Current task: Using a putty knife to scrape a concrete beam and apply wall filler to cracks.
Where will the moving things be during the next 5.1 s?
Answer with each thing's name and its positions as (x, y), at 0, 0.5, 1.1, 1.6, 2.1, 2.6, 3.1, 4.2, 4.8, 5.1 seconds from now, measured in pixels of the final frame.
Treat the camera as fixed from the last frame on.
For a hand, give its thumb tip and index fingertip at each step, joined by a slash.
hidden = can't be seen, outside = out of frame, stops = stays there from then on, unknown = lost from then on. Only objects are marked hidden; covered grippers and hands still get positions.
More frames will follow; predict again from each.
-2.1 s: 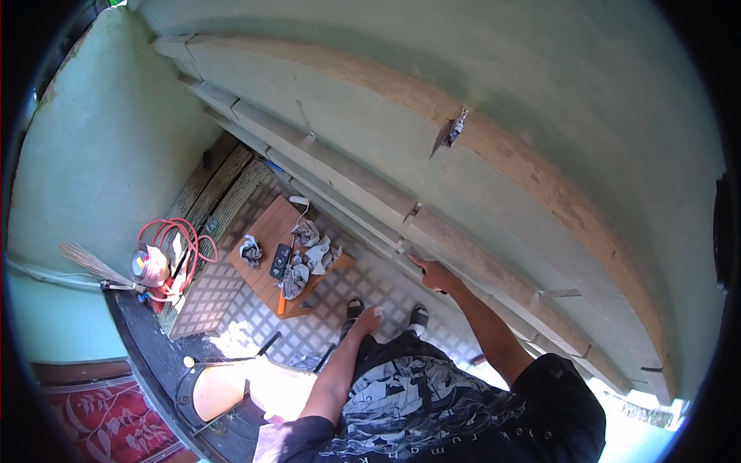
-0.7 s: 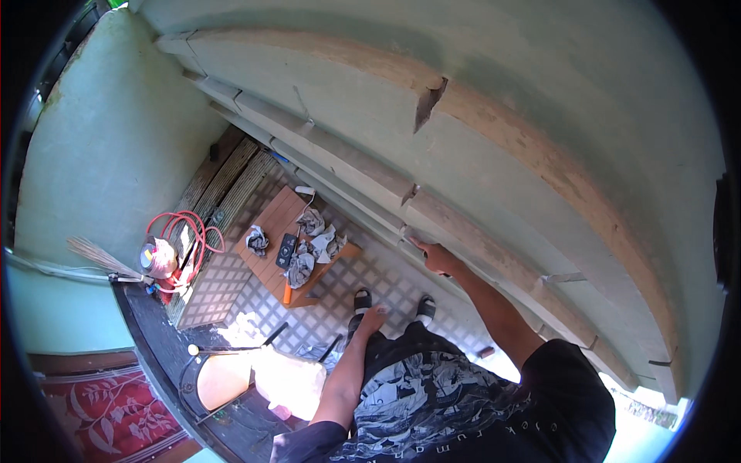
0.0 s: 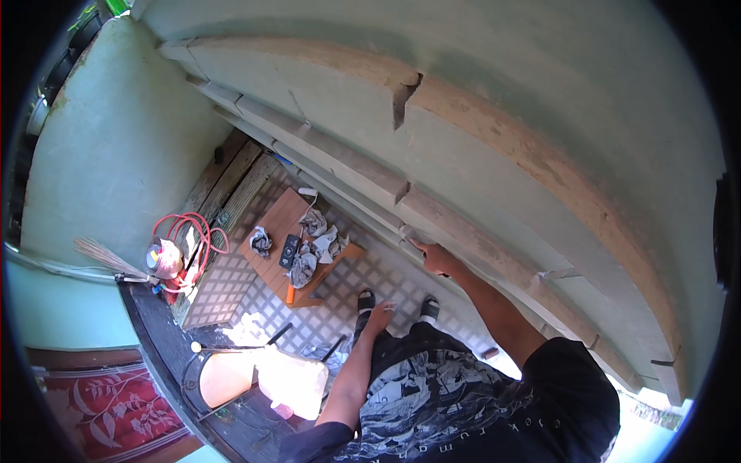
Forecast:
putty knife with black and yellow handle: (416, 243) (412, 243) (414, 242) (410, 243) (428, 297) (436, 361) (420, 379) (506, 325) (447, 294) (424, 256)
small pale piece of sandpaper: (390, 309) (386, 309) (387, 308) (386, 311) (403, 248) hidden hidden (401, 266) (393, 267) (391, 280)
left hand: (389, 311)/(392, 304) (387, 310)/(391, 304) (386, 309)/(390, 301) (385, 312)/(389, 305) (401, 272)/(411, 248) (411, 278)/(414, 251) (413, 276)/(421, 257) (397, 271)/(403, 265) (391, 274)/(395, 261) (385, 290)/(392, 279)
right hand: (428, 262)/(410, 237) (429, 261)/(410, 238) (427, 262)/(410, 239) (424, 261)/(406, 238) (429, 311)/(426, 285) (423, 371)/(441, 354) (406, 380)/(432, 383) (494, 332)/(508, 318) (441, 314)/(450, 290) (426, 271)/(423, 250)

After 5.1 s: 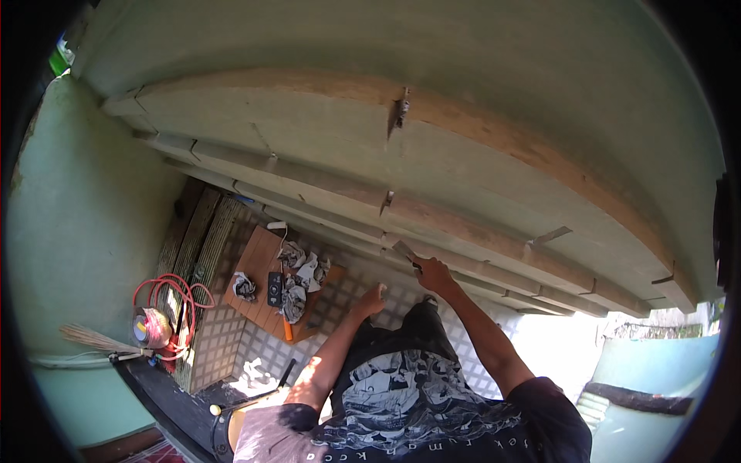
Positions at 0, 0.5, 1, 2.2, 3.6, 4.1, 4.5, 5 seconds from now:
putty knife with black and yellow handle: (410, 257) (396, 248) (399, 249) (397, 246) (436, 290) (446, 285) (403, 262) (385, 283)
small pale piece of sandpaper: (382, 289) (382, 311) (370, 307) (364, 303) hidden hidden (364, 276) (332, 282)
left hand: (379, 300)/(383, 288) (379, 306)/(381, 295) (372, 310)/(371, 302) (365, 303)/(364, 297) (332, 242)/(316, 227) (399, 259)/(382, 234) (370, 294)/(365, 271) (336, 291)/(328, 277)
right hand: (415, 270)/(407, 252) (414, 260)/(393, 247) (414, 261)/(396, 247) (407, 258)/(389, 243) (455, 302)/(431, 287) (467, 301)/(443, 283) (417, 284)/(402, 256) (393, 298)/(391, 280)

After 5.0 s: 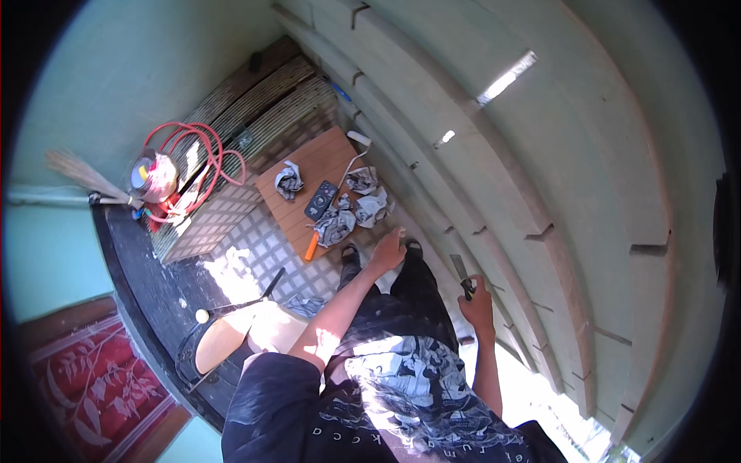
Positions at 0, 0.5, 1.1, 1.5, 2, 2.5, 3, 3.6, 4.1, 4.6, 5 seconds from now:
putty knife with black and yellow handle: (463, 277) (473, 246) (463, 241) (464, 243) (462, 242) (464, 242) (465, 238) (467, 245) (475, 254) (477, 251) (475, 242)
small pale piece of sandpaper: (402, 237) (444, 253) (460, 265) (471, 274) hidden hidden hidden (464, 272) (419, 275) stops
left hand: (400, 248)/(400, 230) (446, 264)/(445, 244) (467, 248)/(464, 262) (466, 246)/(463, 260) (463, 245)/(457, 259) (467, 247)/(460, 259) (467, 252)/(458, 259) (465, 252)/(462, 266) (447, 260)/(448, 257) (430, 256)/(430, 251) (432, 255)/(431, 252)
right hand: (463, 294)/(469, 277) (465, 261)/(467, 262) (458, 256)/(452, 255) (466, 273)/(471, 269) (441, 296)/(445, 290) (439, 286)/(445, 273) (439, 271)/(447, 259) (463, 264)/(457, 266) (467, 273)/(478, 259) (473, 265)/(475, 247) (475, 258)/(476, 239)

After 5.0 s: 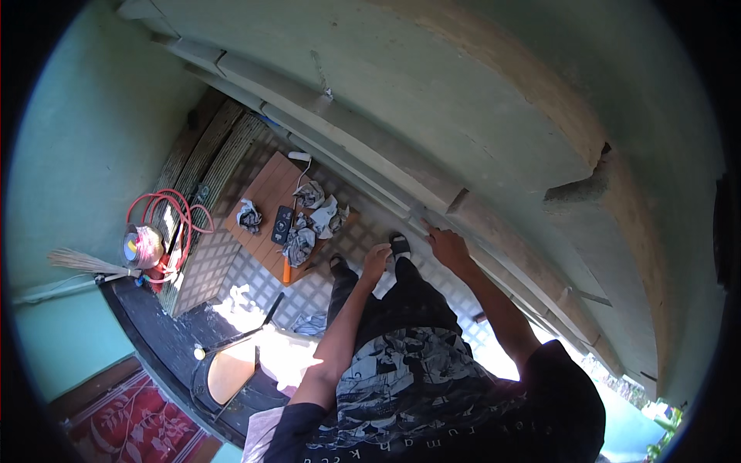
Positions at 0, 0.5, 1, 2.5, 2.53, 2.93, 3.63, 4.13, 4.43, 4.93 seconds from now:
small pale piece of sandpaper: (384, 275) (387, 269) (391, 269) (385, 301) (386, 300) (385, 303) hidden hidden hidden hidden
left hand: (387, 249)/(388, 245) (382, 240)/(386, 240) (385, 239)/(391, 239) (370, 277)/(382, 274) (371, 276)/(383, 274) (378, 286)/(385, 282) (375, 285)/(378, 280) (395, 275)/(396, 270) (391, 274)/(391, 268) (388, 279)/(389, 274)
right hand: (429, 241)/(425, 221) (427, 240)/(424, 221) (427, 241)/(423, 221) (437, 236)/(420, 211) (437, 234)/(419, 210) (432, 238)/(416, 211) (427, 237)/(413, 210) (430, 242)/(414, 215) (433, 242)/(417, 214) (431, 245)/(418, 221)

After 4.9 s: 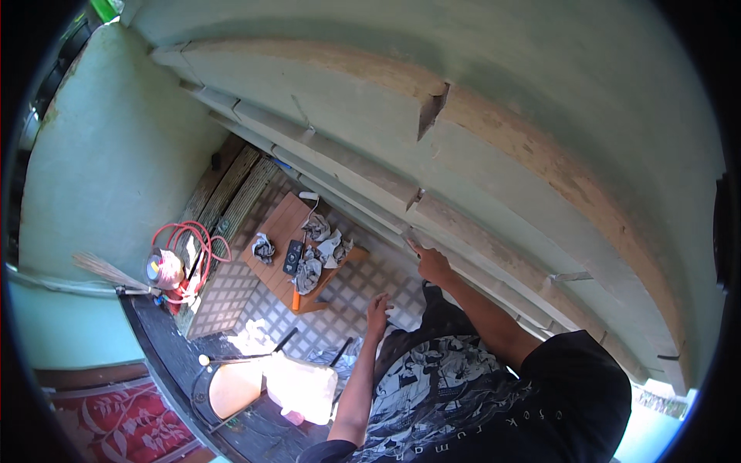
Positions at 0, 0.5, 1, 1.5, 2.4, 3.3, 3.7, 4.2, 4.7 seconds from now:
left hand: (384, 299)/(386, 295) (378, 305)/(380, 300) (370, 306)/(372, 301) (380, 299)/(382, 294) (393, 290)/(395, 285) (380, 306)/(381, 302) stops
right hand: (422, 264)/(409, 242) (406, 261)/(401, 235) (406, 260)/(404, 233) (413, 260)/(404, 234) (421, 247)/(403, 227) (421, 250)/(406, 229) (421, 253)/(407, 230) (424, 256)/(412, 230) (423, 266)/(416, 235)

